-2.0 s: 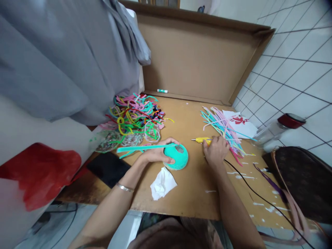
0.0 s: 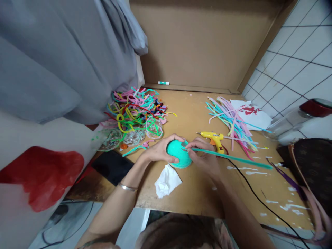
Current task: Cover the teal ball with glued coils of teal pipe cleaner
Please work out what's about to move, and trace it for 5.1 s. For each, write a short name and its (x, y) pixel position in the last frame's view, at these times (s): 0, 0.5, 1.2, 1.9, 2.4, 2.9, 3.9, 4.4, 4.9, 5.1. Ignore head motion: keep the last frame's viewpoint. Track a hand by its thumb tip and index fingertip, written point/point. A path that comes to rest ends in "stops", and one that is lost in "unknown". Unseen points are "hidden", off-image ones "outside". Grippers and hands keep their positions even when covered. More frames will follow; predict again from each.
teal pipe cleaner: (229, 158) (228, 158) (227, 158) (227, 157) (227, 158) (228, 159) (226, 165) stops
left hand: (179, 163)/(183, 143) (179, 163)/(184, 143) (181, 162)/(184, 139) (180, 159)/(182, 142) (180, 158)/(184, 146) (183, 161)/(185, 145) (182, 162)/(183, 142) (182, 162)/(184, 145) (183, 162)/(184, 146) (186, 171)/(183, 146)

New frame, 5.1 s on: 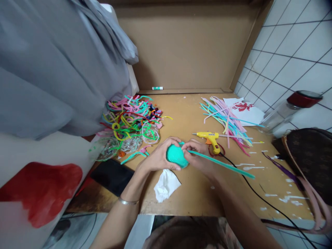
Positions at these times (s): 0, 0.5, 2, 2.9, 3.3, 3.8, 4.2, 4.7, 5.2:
teal pipe cleaner: (219, 163) (214, 174) (172, 190) (190, 187) (179, 192) (160, 173) (147, 163) (133, 150) (147, 166)
yellow hot glue gun: (210, 138) (210, 138) (206, 137) (207, 137) (207, 137) (207, 137) (209, 137) (210, 134) (201, 126)
left hand: (182, 173)/(179, 148) (180, 168)/(176, 148) (175, 165)/(173, 145) (175, 166)/(176, 145) (177, 167)/(176, 146) (178, 161)/(173, 143) (173, 157)/(170, 140) (166, 162)/(169, 142) (171, 163)/(171, 144)
right hand: (185, 152)/(182, 152) (181, 153)/(179, 152) (205, 140)/(206, 137) (178, 153)/(176, 154) (178, 152)/(176, 154) (195, 145)/(192, 138) (204, 139)/(217, 138) (210, 139)/(217, 136) (202, 133)/(207, 131)

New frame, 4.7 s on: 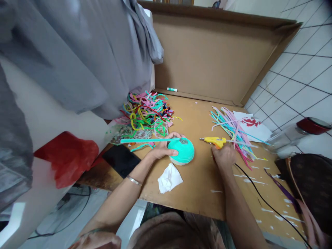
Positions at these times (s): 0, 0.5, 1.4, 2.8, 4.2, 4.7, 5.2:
teal pipe cleaner: (148, 140) (156, 157) (149, 161) (149, 164) (150, 167) stops
yellow hot glue gun: (216, 142) (212, 131) (205, 139) stops
left hand: (177, 156)/(180, 140) (179, 159)/(181, 143) (179, 161)/(181, 144) stops
right hand: (215, 146)/(222, 145) (211, 138)/(216, 138) (207, 145)/(209, 144) stops

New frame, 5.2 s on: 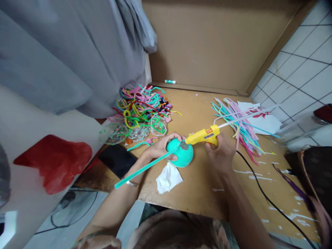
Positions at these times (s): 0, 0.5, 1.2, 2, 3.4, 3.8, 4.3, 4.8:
teal pipe cleaner: (145, 168) (145, 168) (145, 169) (151, 161) (224, 154) (222, 169) (218, 173) (215, 176)
yellow hot glue gun: (205, 136) (206, 136) (205, 136) (213, 137) (215, 140) stops
right hand: (208, 142)/(210, 143) (208, 142)/(210, 143) (207, 142)/(211, 143) (212, 138)/(218, 140) (192, 149)/(190, 149) (192, 151)/(187, 152) (190, 153)/(186, 154) (190, 154)/(184, 155)

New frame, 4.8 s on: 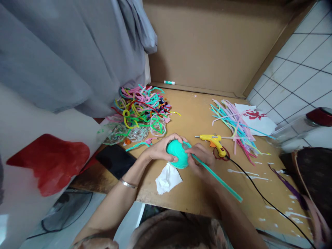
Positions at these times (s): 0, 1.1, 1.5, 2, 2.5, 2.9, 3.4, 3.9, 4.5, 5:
teal ball: (178, 154) (178, 153) (179, 153) (179, 152) (179, 150) (178, 149) (177, 149) (177, 150) (176, 147) (176, 146)
teal pipe cleaner: (215, 176) (213, 178) (214, 178) (211, 177) (206, 175) (201, 177) (199, 177) (200, 176) (153, 156) (155, 154)
left hand: (178, 163)/(181, 145) (181, 162)/(182, 145) (180, 160)/(184, 143) (180, 155)/(183, 140) (178, 151)/(183, 139) (184, 164)/(183, 138) (182, 162)/(183, 139) (183, 163)/(183, 142) (179, 160)/(177, 137) (178, 158)/(174, 136)
right hand: (190, 155)/(184, 155) (191, 154)/(185, 154) (190, 154)/(187, 153) (190, 151)/(186, 150) (187, 150)/(184, 147) (186, 151)/(182, 147) (184, 150)/(181, 146) (183, 151)/(180, 147) (201, 139)/(198, 131) (209, 140)/(218, 142)

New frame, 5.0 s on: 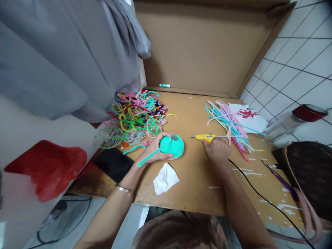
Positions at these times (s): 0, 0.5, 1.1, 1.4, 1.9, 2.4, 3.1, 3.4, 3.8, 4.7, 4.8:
teal pipe cleaner: (151, 155) (155, 166) (152, 168) (152, 171) (151, 172) (149, 172) stops
yellow hot glue gun: (206, 138) (208, 134) (198, 135) (195, 136) stops
right hand: (204, 140)/(213, 141) (207, 138)/(213, 136) (198, 142)/(201, 141) (197, 143)/(200, 142) (198, 142)/(199, 143) (198, 143)/(198, 141) (198, 143)/(198, 142) stops

